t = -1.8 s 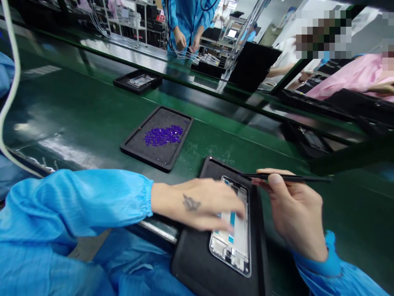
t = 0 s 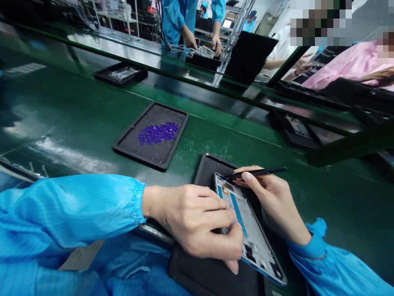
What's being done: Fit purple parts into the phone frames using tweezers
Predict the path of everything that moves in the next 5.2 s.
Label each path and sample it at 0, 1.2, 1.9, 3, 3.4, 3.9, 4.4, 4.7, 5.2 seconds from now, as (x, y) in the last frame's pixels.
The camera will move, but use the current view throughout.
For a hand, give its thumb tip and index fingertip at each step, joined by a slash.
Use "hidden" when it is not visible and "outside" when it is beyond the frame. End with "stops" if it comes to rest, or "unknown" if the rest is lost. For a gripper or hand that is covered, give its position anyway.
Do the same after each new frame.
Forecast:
black tweezers: (255, 173) (255, 174) (261, 169) (299, 201) (265, 223) (250, 236) (317, 224) (388, 185) (265, 159)
black foam tray: (222, 232) (222, 232) (222, 232) (217, 124) (214, 101) (200, 96) stops
silver phone frame with blue strips: (246, 226) (247, 226) (227, 221) (213, 120) (212, 99) (201, 94) stops
black foam tray: (294, 129) (294, 129) (294, 129) (294, 129) (294, 129) (288, 125) (268, 136) (235, 194) (224, 191)
silver phone frame with blue strips and yellow tab: (298, 127) (298, 127) (298, 127) (298, 127) (298, 127) (294, 119) (277, 130) (248, 178) (234, 197)
left hand: (231, 289)/(233, 229) (232, 288)/(233, 229) (219, 273)/(218, 237) (212, 143)/(213, 138) (213, 115)/(215, 108) (276, 140)/(280, 132) (255, 145)/(251, 139) (210, 224)/(202, 211) (224, 227)/(220, 215)
right hand: (242, 171)/(234, 171) (241, 172)/(232, 172) (246, 167)/(237, 166) (286, 195)/(266, 185) (254, 219)/(241, 210) (246, 233)/(229, 227) (303, 215)/(281, 202) (372, 169)/(337, 165) (258, 152)/(248, 151)

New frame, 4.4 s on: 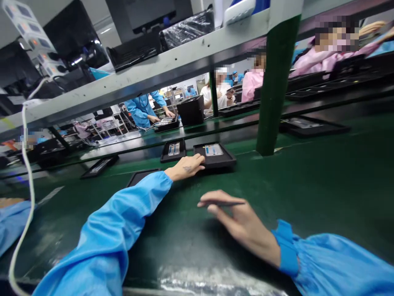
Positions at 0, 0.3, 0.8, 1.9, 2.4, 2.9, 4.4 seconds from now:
black tweezers: (223, 203) (239, 160) (201, 175) hidden hidden (200, 177) (201, 193)
black foam tray: (214, 155) (201, 214) (192, 250) stops
silver phone frame with blue strips and yellow tab: (213, 150) (200, 194) (205, 217) stops
left hand: (204, 167)/(202, 164) (184, 253)/(179, 245) (198, 249)/(194, 240) (139, 191)/(141, 191) (145, 192)/(145, 193) (158, 192)/(157, 196) (180, 209)/(185, 208)
right hand: (210, 202)/(202, 201) (225, 157)/(224, 161) (192, 174)/(195, 175) unknown

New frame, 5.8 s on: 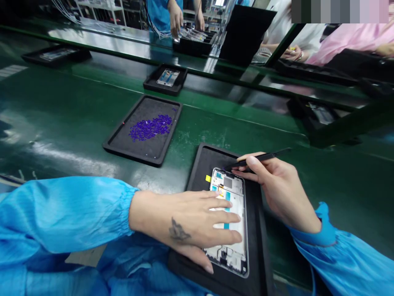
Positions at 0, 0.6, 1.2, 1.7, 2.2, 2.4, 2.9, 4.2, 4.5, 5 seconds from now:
black tweezers: (259, 158) (258, 160) (259, 161) (258, 161) (258, 163) (259, 162) (263, 159) (341, 164) (275, 207) (230, 230)
black foam tray: (223, 222) (223, 222) (223, 222) (223, 222) (223, 222) (223, 222) (223, 222) (217, 148) (223, 107) (221, 93)
silver phone frame with blue strips and yellow tab: (228, 220) (246, 223) (246, 225) (248, 223) (249, 223) (251, 222) (250, 223) (211, 141) (219, 103) (214, 95)
left hand: (217, 278)/(237, 237) outside/(235, 227) outside/(237, 229) (237, 294)/(235, 228) (242, 292)/(234, 226) (244, 288)/(235, 225) (243, 288)/(238, 227) (203, 176)/(199, 168) (217, 123)/(217, 116) (237, 105)/(238, 98)
right hand: (246, 155)/(240, 159) (244, 159)/(238, 163) (242, 161)/(237, 162) (242, 160)/(235, 161) (240, 161)/(234, 165) (242, 161)/(235, 163) (245, 159)/(238, 158) (333, 157)/(288, 152) (272, 207)/(246, 198) (235, 230)/(227, 234)

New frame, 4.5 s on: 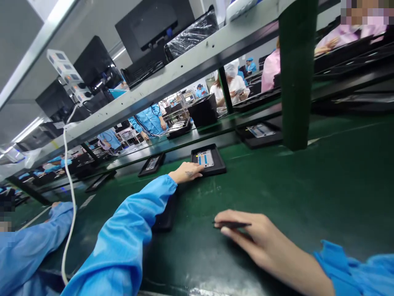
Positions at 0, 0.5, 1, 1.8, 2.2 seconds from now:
black tweezers: (233, 224) (225, 269) (237, 226) (255, 165) (222, 172)
black foam tray: (208, 160) (203, 151) (196, 154) stops
silver phone frame with blue strips and yellow tab: (205, 159) (200, 155) (195, 152) stops
black foam tray: (261, 134) (261, 134) (257, 137) (234, 211) (229, 267)
silver phone frame with blue strips and yellow tab: (260, 131) (260, 131) (255, 133) (228, 197) (219, 239)
left hand: (201, 176)/(201, 171) (211, 157)/(209, 152) (253, 152)/(254, 146) (208, 245)/(209, 241) outside
right hand: (224, 224)/(216, 227) (227, 267)/(226, 277) (220, 273)/(229, 278) (238, 167)/(237, 167) (212, 175)/(216, 176)

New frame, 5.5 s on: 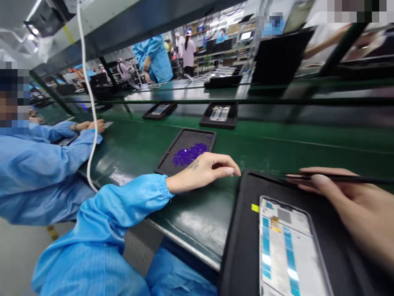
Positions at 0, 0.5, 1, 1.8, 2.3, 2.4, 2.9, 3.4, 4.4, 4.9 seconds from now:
black tweezers: (342, 178) (372, 203) (335, 206) (320, 195) (323, 197) (323, 197) (329, 198) (346, 188) (324, 194) (318, 193)
silver phone frame with blue strips and yellow tab: (289, 251) (289, 251) (289, 251) (289, 251) (289, 251) (289, 251) (289, 251) (298, 274) (300, 257) (299, 259)
small purple part: hidden (267, 191) (266, 196) (267, 198) (266, 196) (266, 196) (268, 196) (297, 193) (272, 199) (271, 200)
left hand: (236, 171)/(239, 175) (275, 192)/(264, 187) (270, 197)/(265, 193) (271, 198)/(266, 196) (268, 196)/(263, 194) (268, 196)/(263, 194) (268, 192)/(266, 192) outside outside outside
right hand: (309, 171)/(296, 178) (330, 189)/(308, 186) (303, 197)/(289, 196) (300, 188)/(288, 191) (301, 190)/(288, 189) (300, 189)/(288, 189) (302, 190)/(292, 191) (325, 181)/(311, 188) (298, 189)/(293, 192) (295, 190)/(289, 192)

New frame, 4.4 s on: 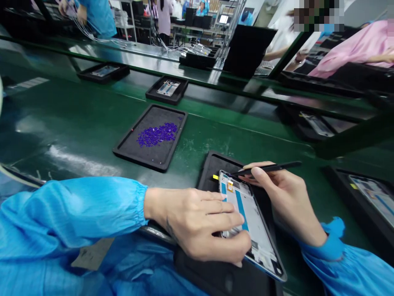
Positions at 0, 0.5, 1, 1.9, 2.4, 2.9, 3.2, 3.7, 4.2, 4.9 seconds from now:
black tweezers: (266, 169) (262, 169) (266, 169) (261, 170) (262, 169) (266, 167) (261, 170) (267, 167) (304, 160) (263, 222)
black foam tray: (228, 226) (228, 226) (228, 226) (228, 226) (228, 226) (228, 226) (228, 226) (228, 226) (226, 223) (228, 110)
silver phone frame with blue strips and yellow tab: (247, 222) (247, 224) (247, 225) (248, 225) (251, 224) (252, 223) (251, 223) (234, 221) (230, 214) (230, 107)
left hand: (245, 264)/(240, 252) (250, 274)/(242, 258) (251, 274)/(243, 241) (252, 271)/(245, 240) (251, 267)/(243, 234) (253, 265)/(244, 233) (252, 260)/(244, 234) (225, 270)/(219, 241) (210, 290)/(198, 259) (216, 125)/(217, 118)
right hand: (250, 166)/(245, 168) (248, 166)/(241, 168) (250, 166)/(243, 165) (247, 167)/(241, 167) (248, 167)/(241, 165) (250, 164)/(244, 164) (246, 170)/(240, 172) (252, 163)/(244, 163) (298, 154)/(274, 155) (258, 222)/(242, 210)

